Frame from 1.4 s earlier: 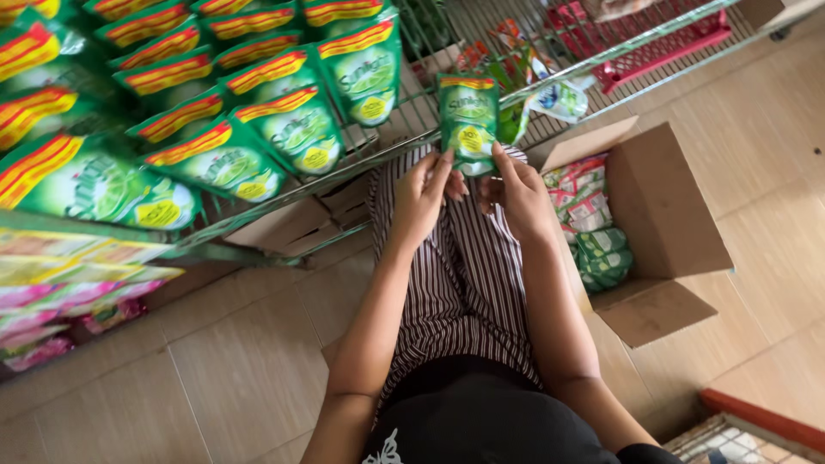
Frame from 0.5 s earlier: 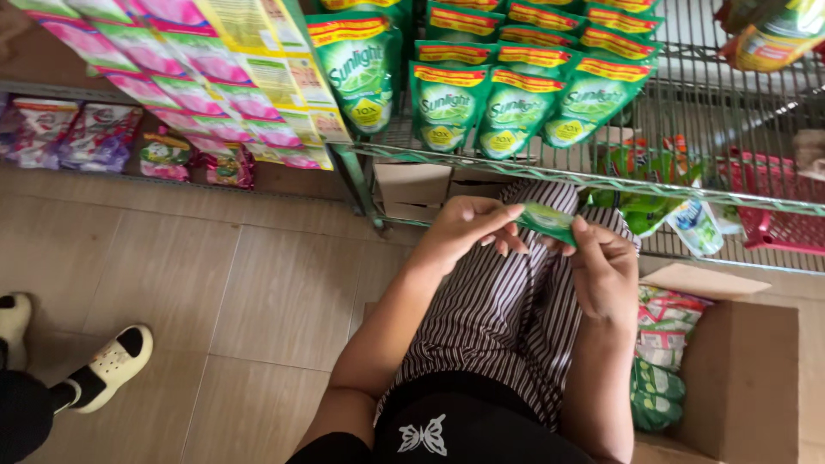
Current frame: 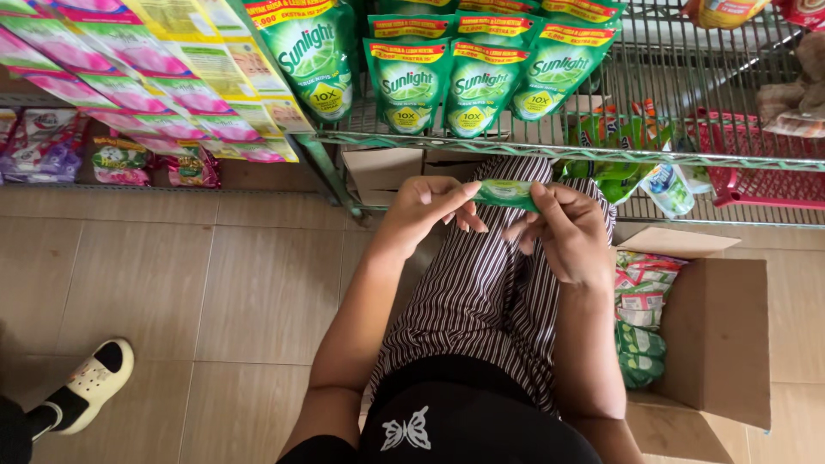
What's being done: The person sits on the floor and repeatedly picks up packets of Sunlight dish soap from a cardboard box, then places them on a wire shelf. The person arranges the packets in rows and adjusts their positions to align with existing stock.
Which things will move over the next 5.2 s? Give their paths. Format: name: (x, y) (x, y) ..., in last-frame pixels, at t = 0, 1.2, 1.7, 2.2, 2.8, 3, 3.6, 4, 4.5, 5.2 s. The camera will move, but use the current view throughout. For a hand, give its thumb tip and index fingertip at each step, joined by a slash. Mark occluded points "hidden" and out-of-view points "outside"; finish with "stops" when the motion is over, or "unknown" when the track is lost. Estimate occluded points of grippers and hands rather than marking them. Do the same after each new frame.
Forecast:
green Sunlight pouch with red-yellow band: (505, 195) (469, 168) (499, 143) (529, 163) (548, 166) (564, 147) (564, 81) (557, 84) (555, 88) (566, 121)
left hand: (469, 187)/(474, 210) (457, 215)/(451, 178) (472, 202)/(462, 151) (499, 199)/(497, 159) (513, 160)/(514, 155) (524, 147)/(525, 143) (518, 89)/(522, 52) (510, 92)/(518, 58) (509, 97)/(519, 71) (740, 221)/(755, 189)
right hand: (542, 189)/(529, 209) (469, 228)/(469, 196) (491, 209)/(498, 182) (546, 186)/(546, 178) (573, 181)/(563, 177) (590, 157)/(580, 157) (590, 88)/(578, 85) (567, 101)/(561, 104) (554, 111)/(555, 114) (675, 212)/(723, 192)

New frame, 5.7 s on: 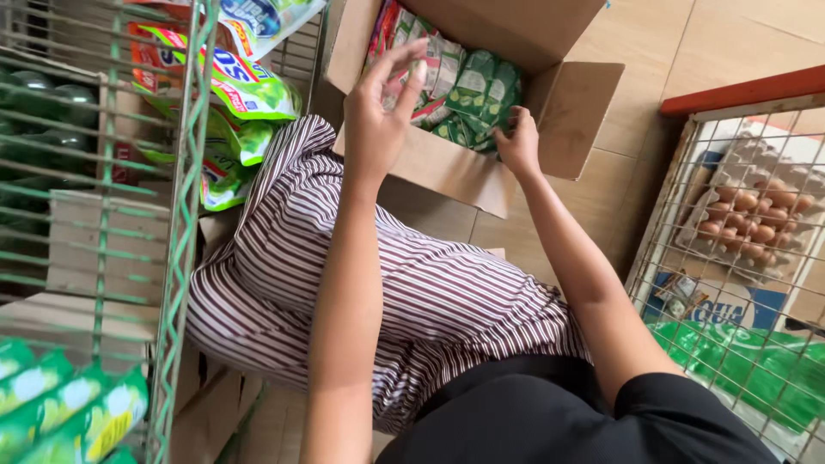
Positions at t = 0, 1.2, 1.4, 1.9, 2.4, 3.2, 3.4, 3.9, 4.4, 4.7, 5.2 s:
bunch of green Sunlight pouches: (480, 101) (495, 135) (519, 135) (487, 234) (257, 333) outside outside outside stops
green Sunlight pouch with yellow band: hidden hidden hidden hidden (190, 364) (24, 60) outside (82, 268) (54, 369) outside outside
left hand: (424, 72)/(420, 46) (394, 77)/(401, 67) (402, 94)/(406, 86) (477, 244)/(436, 181) (168, 343)/(160, 307) outside/(63, 71) outside/(39, 97) (69, 378)/(118, 279) (185, 445)/(172, 386) outside outside
right hand: (492, 129)/(512, 107) (533, 120)/(534, 112) (560, 105)/(564, 99) (510, 188)/(508, 159) (154, 351)/(92, 315) outside outside (210, 231)/(189, 234) (210, 351)/(181, 327) outside outside

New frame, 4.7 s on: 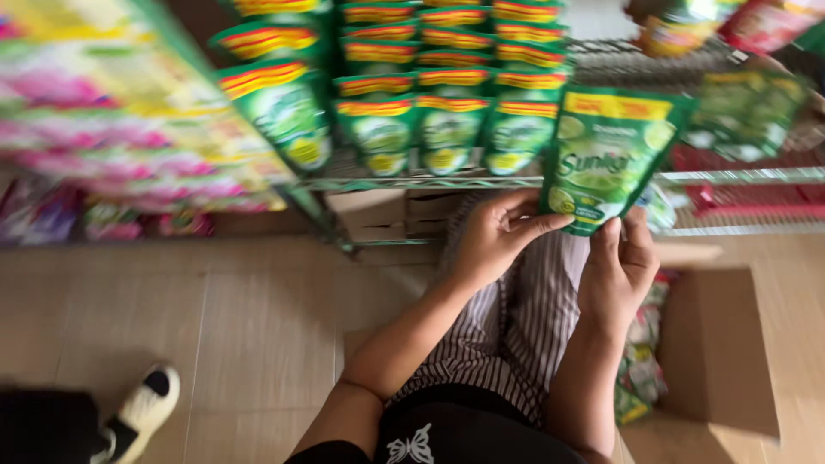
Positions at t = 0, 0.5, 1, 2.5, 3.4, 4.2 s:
green Sunlight pouch with yellow band: (606, 159) (553, 145) (560, 144) (448, 178) (480, 165) (606, 169)
left hand: (559, 222)/(562, 202) (487, 195)/(494, 187) (506, 199)/(511, 197) (441, 246)/(426, 197) (462, 224)/(464, 196) (559, 180)/(566, 175)
right hand: (613, 222)/(611, 205) (546, 212)/(538, 217) (565, 209)/(558, 215) (471, 228)/(476, 201) (502, 214)/(507, 188) (620, 192)/(610, 186)

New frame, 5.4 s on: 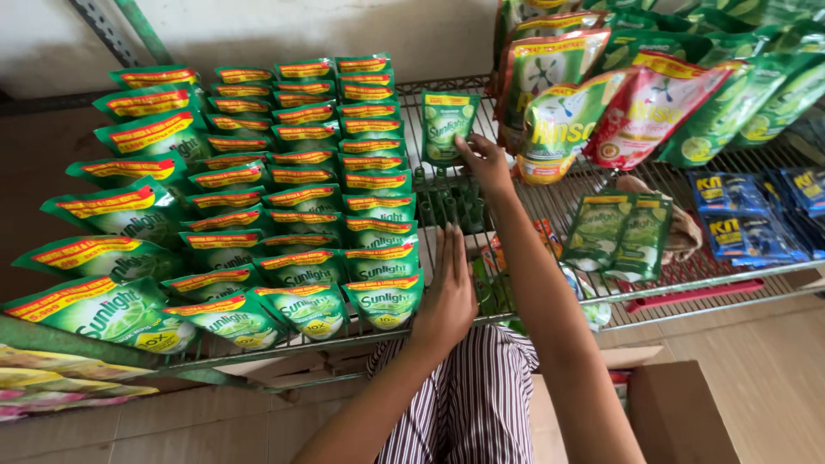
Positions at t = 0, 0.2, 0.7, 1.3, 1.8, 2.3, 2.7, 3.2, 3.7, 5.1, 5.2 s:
green Sunlight pouch with yellow band: (447, 126) (445, 123) (427, 106) (423, 107) (439, 131) (433, 132) (440, 127) stops
green Sunlight pouch with yellow band: hidden hidden hidden hidden hidden hidden hidden (639, 215) (633, 212) (491, 287) (490, 289)
left hand: (466, 273)/(452, 228) (464, 272)/(450, 228) (460, 277)/(449, 230) (460, 273)/(446, 224) (464, 271)/(451, 222) (467, 266)/(453, 218) (466, 253)/(452, 213) (481, 255)/(482, 222) (493, 258)/(494, 229) (461, 304)/(460, 323) (462, 305)/(459, 323)
right hand: (459, 139)/(455, 139) (441, 155)/(454, 144) (426, 139)/(437, 120) (427, 136)/(435, 122) (440, 163)/(448, 149) (437, 162)/(446, 148) (451, 164)/(465, 131) (614, 223)/(633, 214) (610, 231)/(620, 232) (521, 316)/(521, 345) (522, 316)/(522, 347)

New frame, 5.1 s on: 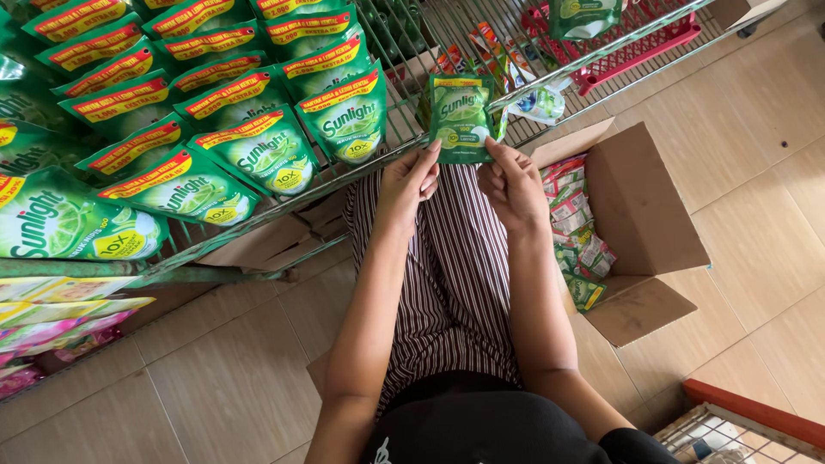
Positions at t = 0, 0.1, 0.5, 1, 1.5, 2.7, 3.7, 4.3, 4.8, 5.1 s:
green Sunlight pouch with yellow band: (460, 119) (460, 121) (475, 140) (488, 124) (504, 68) outside outside outside stops
green Sunlight pouch with yellow band: hidden hidden hidden hidden hidden outside outside outside (548, 45) (489, 90)
left hand: (433, 147)/(436, 168) (433, 147)/(435, 168) (427, 155)/(453, 165) (455, 109)/(463, 100) (482, 47)/(486, 44) (426, 65)/(394, 19) (437, 69)/(409, 13) (445, 79)/(430, 33) (461, 69)/(457, 30) (465, 117)/(463, 121)
right hand: (496, 142)/(502, 171) (498, 142)/(504, 173) (505, 162)/(515, 193) (523, 156)/(525, 141) (532, 64)/(519, 75) outside outside (525, 3)/outside (567, 61)/(575, 61) (513, 115)/(510, 107)

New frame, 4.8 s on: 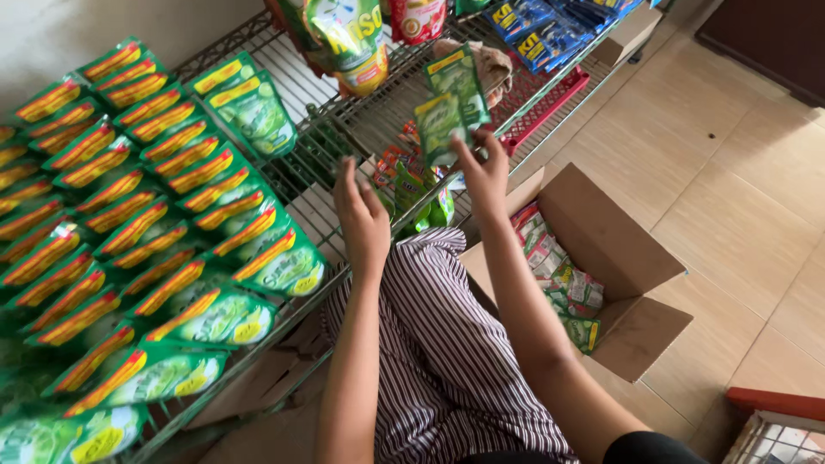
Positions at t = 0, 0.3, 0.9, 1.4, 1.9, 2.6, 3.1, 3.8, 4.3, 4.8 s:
green Sunlight pouch with yellow band: (442, 128) (406, 179) (398, 194) (396, 209) (392, 206) (425, 237) (430, 252) (413, 237) (412, 167) (312, 108)
left hand: (365, 183)/(350, 157) (380, 224)/(382, 225) (389, 239)/(402, 247) (383, 259)/(410, 264) (411, 253)/(416, 251) (426, 298)/(424, 302) (413, 296)/(396, 249) (384, 233)/(385, 226) (351, 182)/(348, 160) (347, 205)/(317, 165)
right hand: (456, 142)/(465, 138) (428, 201)/(425, 193) (436, 212)/(430, 229) (437, 216)/(439, 235) (428, 231)/(433, 249) (446, 214)/(437, 213) (448, 240)/(453, 237) (441, 239)/(442, 225) (431, 179)/(429, 183) (325, 111)/(322, 116)

